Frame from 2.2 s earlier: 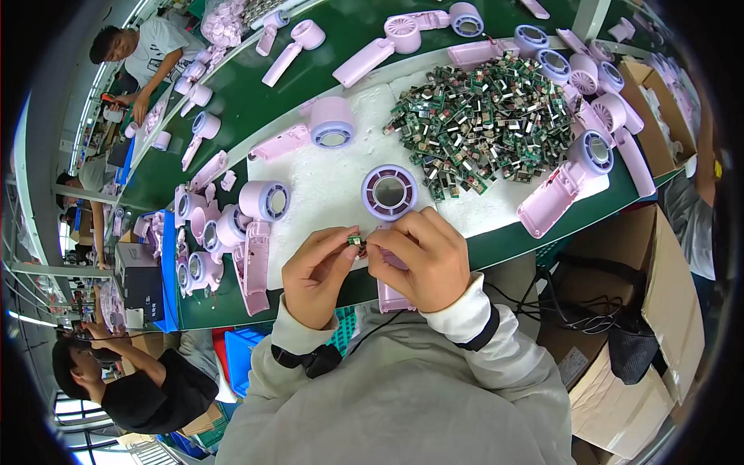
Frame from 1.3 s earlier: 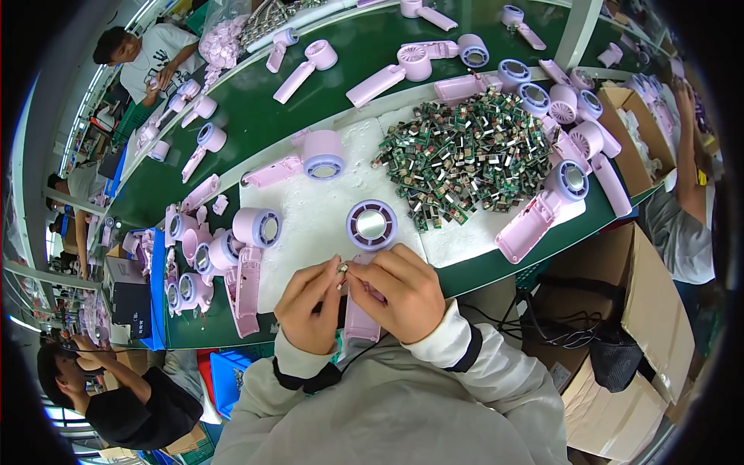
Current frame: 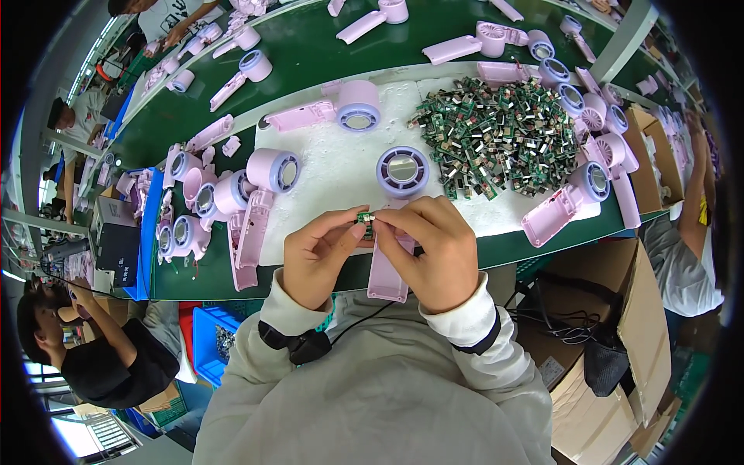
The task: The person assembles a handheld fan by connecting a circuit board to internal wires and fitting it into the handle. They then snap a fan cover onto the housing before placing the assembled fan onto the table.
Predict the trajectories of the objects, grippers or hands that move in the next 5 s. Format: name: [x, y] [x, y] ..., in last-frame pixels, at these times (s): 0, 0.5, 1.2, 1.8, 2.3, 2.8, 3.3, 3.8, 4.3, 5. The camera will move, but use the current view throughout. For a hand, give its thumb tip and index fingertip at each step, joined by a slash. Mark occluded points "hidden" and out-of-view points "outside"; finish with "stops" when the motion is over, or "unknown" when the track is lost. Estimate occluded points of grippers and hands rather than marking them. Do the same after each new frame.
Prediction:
pink fan with open handle: [396, 215] [396, 211] [331, 96] [426, 17] [418, 14] [406, 10] stops
small green circuit board: [365, 217] [366, 224] [287, 89] hidden hidden [392, 18] stops
pink fan with spoked grille: [472, 44] [472, 44] [472, 44] [472, 44] [567, 43] outside [310, 268] [263, 222] [322, 175] [382, 173]
pink fan with open handle: [525, 40] [525, 40] [525, 40] [525, 40] [593, 49] outside [406, 198] [407, 212] [374, 173] [392, 164]
left hand: [357, 234]/[363, 209] [360, 243]/[367, 216] [311, 105]/[337, 68] [457, 31]/[464, 1] [510, 46]/[514, 22] outside [319, 259]/[309, 203] [274, 207]/[292, 165] [320, 147]/[313, 105] [429, 3]/outside
right hand: [387, 229]/[389, 217] [387, 238]/[387, 229] [423, 225]/[423, 209] [391, 239]/[394, 230] [389, 230]/[399, 205] [396, 235]/[400, 218] [392, 228]/[424, 170] [395, 219]/[427, 163] [369, 222]/[373, 167] [384, 247]/[394, 206]

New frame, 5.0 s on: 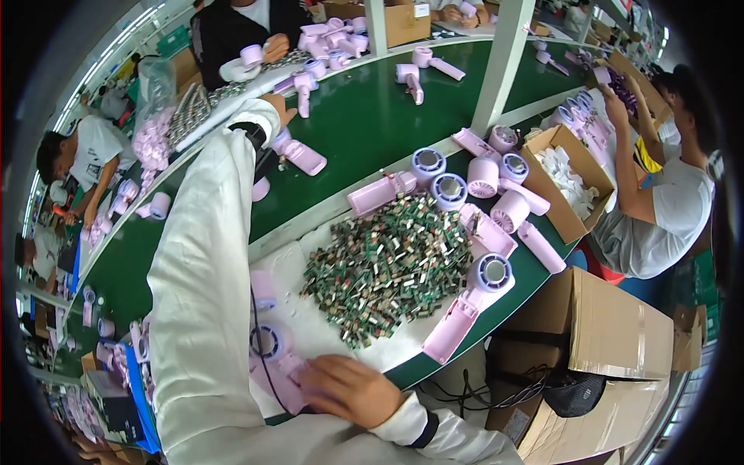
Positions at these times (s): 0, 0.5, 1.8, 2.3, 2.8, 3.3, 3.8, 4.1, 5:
pink fan with open handle: [305, 88] [300, 73] [397, 370] [397, 385] [397, 386] [405, 389] [403, 386] [404, 387] [400, 395]
small green circuit board: hidden hidden hidden hidden hidden hidden [362, 332] [357, 352] [372, 390]
left hand: [295, 115]/[274, 112] [306, 69]/[291, 71] [369, 401]/[358, 401] [357, 401]/[355, 393] [355, 396]/[355, 389] [364, 345]/[357, 344] [353, 343]/[357, 328] [351, 359]/[354, 348] [358, 402]/[369, 385]
right hand: [316, 395]/[311, 361] [314, 409]/[300, 383] [398, 382]/[390, 365] [384, 398]/[378, 385] [377, 392]/[377, 379] [383, 389]/[386, 379] [382, 391]/[386, 380] [384, 388]/[387, 380] [387, 397]/[386, 391]

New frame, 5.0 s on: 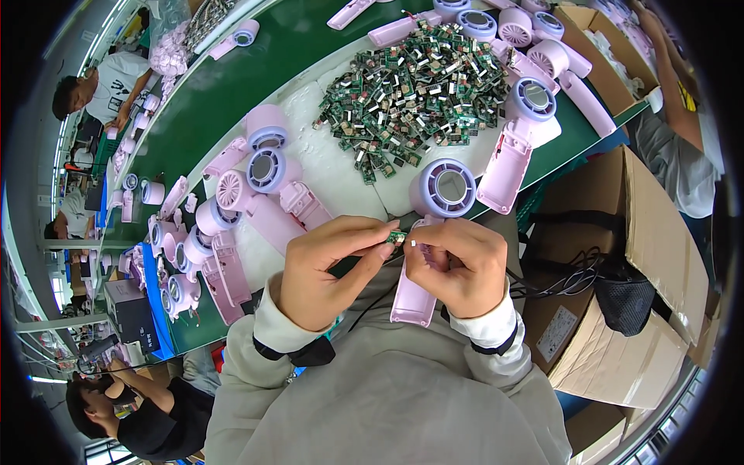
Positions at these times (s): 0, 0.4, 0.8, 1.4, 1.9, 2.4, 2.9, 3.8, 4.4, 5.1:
pink fan with open handle: [430, 230] [433, 230] [429, 218] [437, 219] [450, 218] [444, 207] [421, 226] [352, 51] outside outside
small green circuit board: [396, 237] [401, 249] [393, 230] [398, 242] [408, 244] [396, 245] [365, 253] [326, 98] [303, 0] [303, 0]
pink fan with open handle: [352, 10] [352, 10] [352, 10] [352, 10] [352, 10] [352, 10] [352, 10] outside [414, 161] [427, 215]
left hand: [379, 254]/[393, 229] [384, 268]/[399, 242] [381, 256]/[391, 228] [381, 260]/[390, 232] [379, 259]/[392, 233] [368, 263]/[376, 238] [371, 281]/[374, 210] outside [364, 234]/[342, 182] [394, 231]/[376, 225]
right hand: [415, 249]/[414, 238] [422, 256]/[419, 245] [415, 256]/[413, 240] [426, 257]/[426, 237] [422, 262]/[420, 247] [398, 263]/[399, 250] [394, 271]/[396, 251] [396, 226]/[396, 206] [403, 244]/[404, 204] [414, 231]/[409, 208]

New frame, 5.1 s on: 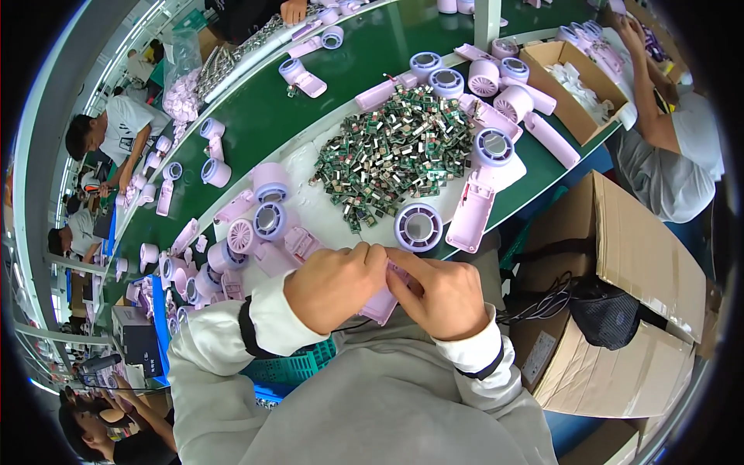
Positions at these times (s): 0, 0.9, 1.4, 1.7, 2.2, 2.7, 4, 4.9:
pink fan with open handle: [401, 256] [409, 259] [403, 252] [405, 247] [400, 243] [395, 238] [404, 249] [396, 265]
small green circuit board: hidden [341, 210] [359, 265] [375, 262] [382, 266] [374, 252] hidden [371, 271]
left hand: [379, 272]/[364, 268] [338, 223]/[340, 199] [355, 281]/[358, 255] [368, 281]/[373, 253] [373, 280]/[379, 258] [369, 274]/[372, 247] unknown
right hand: [396, 272]/[390, 252] [392, 273]/[387, 263] [394, 279]/[391, 268] [397, 277]/[395, 265] [397, 277]/[397, 269] [400, 282]/[397, 265] [403, 277]/[400, 260] [383, 288]/[378, 272]

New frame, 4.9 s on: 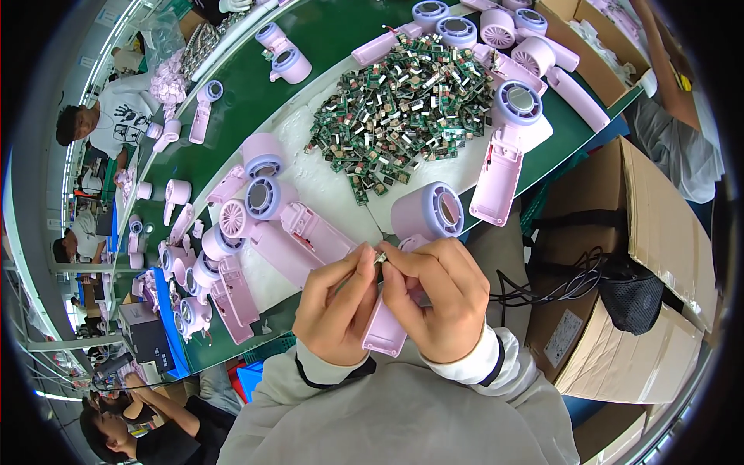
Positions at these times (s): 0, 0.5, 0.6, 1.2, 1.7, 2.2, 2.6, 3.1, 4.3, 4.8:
pink fan with open handle: [412, 250] [387, 278] [351, 262] [262, 69] [248, 43] stops
small green circuit board: [380, 258] [342, 264] [279, 238] [226, 100] [214, 52] [214, 52] [214, 52] [214, 52] hidden hidden
pink fan with open handle: [289, 66] [289, 66] [289, 66] [289, 66] [336, 28] outside stops
pink fan with open handle: [405, 31] [405, 31] [405, 31] [405, 31] [405, 31] [405, 31] [405, 31] [405, 31] [447, 14] [419, 11]
pink fan with open handle: hidden hidden hidden hidden hidden [215, 108] [223, 112] [209, 118] [172, 233] [195, 273]
pink fan with open handle: hidden hidden hidden hidden hidden hidden hidden hidden [170, 316] [205, 340]
left hand: [364, 272]/[365, 249] [365, 312]/[366, 219] [309, 294]/[328, 197] [261, 58]/[244, 59] [371, 52]/[348, 39] [228, 85]/[205, 90] [226, 89]/[217, 96] [228, 94]/[206, 104] [163, 293]/[167, 275] [195, 314]/[201, 304]
right hand: [395, 269]/[389, 252] [412, 269]/[408, 250] [438, 267]/[436, 248] [411, 235]/[407, 225] [416, 240]/[410, 229] [420, 238]/[415, 224] [421, 239]/[413, 228] [422, 232]/[414, 221] [451, 3]/[419, 4] [441, 22]/[420, 9]

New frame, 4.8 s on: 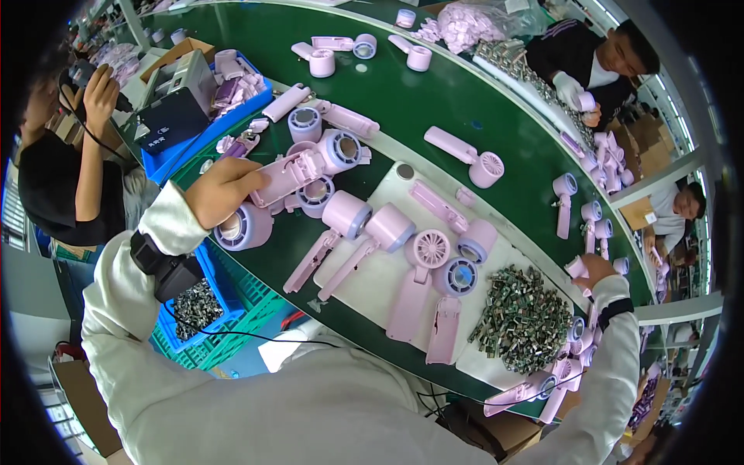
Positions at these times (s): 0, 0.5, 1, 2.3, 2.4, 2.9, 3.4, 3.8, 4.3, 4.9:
pink fan with open handle: [578, 270] [556, 272] [565, 269] [586, 333] stops
pink fan with open handle: [309, 166] [324, 164] [340, 159] [457, 400] [461, 401] [477, 384] [458, 395] [461, 378] [458, 377] [464, 383]
pink fan with open handle: [243, 226] [295, 233] stops
small green circuit board: hidden hidden hidden hidden hidden hidden hidden hidden [476, 339] [450, 362]
left hand: [259, 187]/[270, 184] [279, 188]/[279, 184] [278, 174]/[279, 166] [418, 377]/[404, 388] [422, 375]/[410, 387] [448, 369]/[432, 383] [431, 382]/[410, 383] [420, 381]/[405, 375] [472, 338]/[479, 333] [439, 362]/[457, 352]
right hand: [573, 287]/[578, 266] [557, 281]/[562, 270] [561, 283]/[567, 276] [593, 366]/[599, 345] [593, 380]/[603, 360] [481, 437]/[507, 414] [452, 395]/[467, 383] [455, 373]/[463, 366] [443, 377]/[452, 370] [445, 382]/[459, 377]

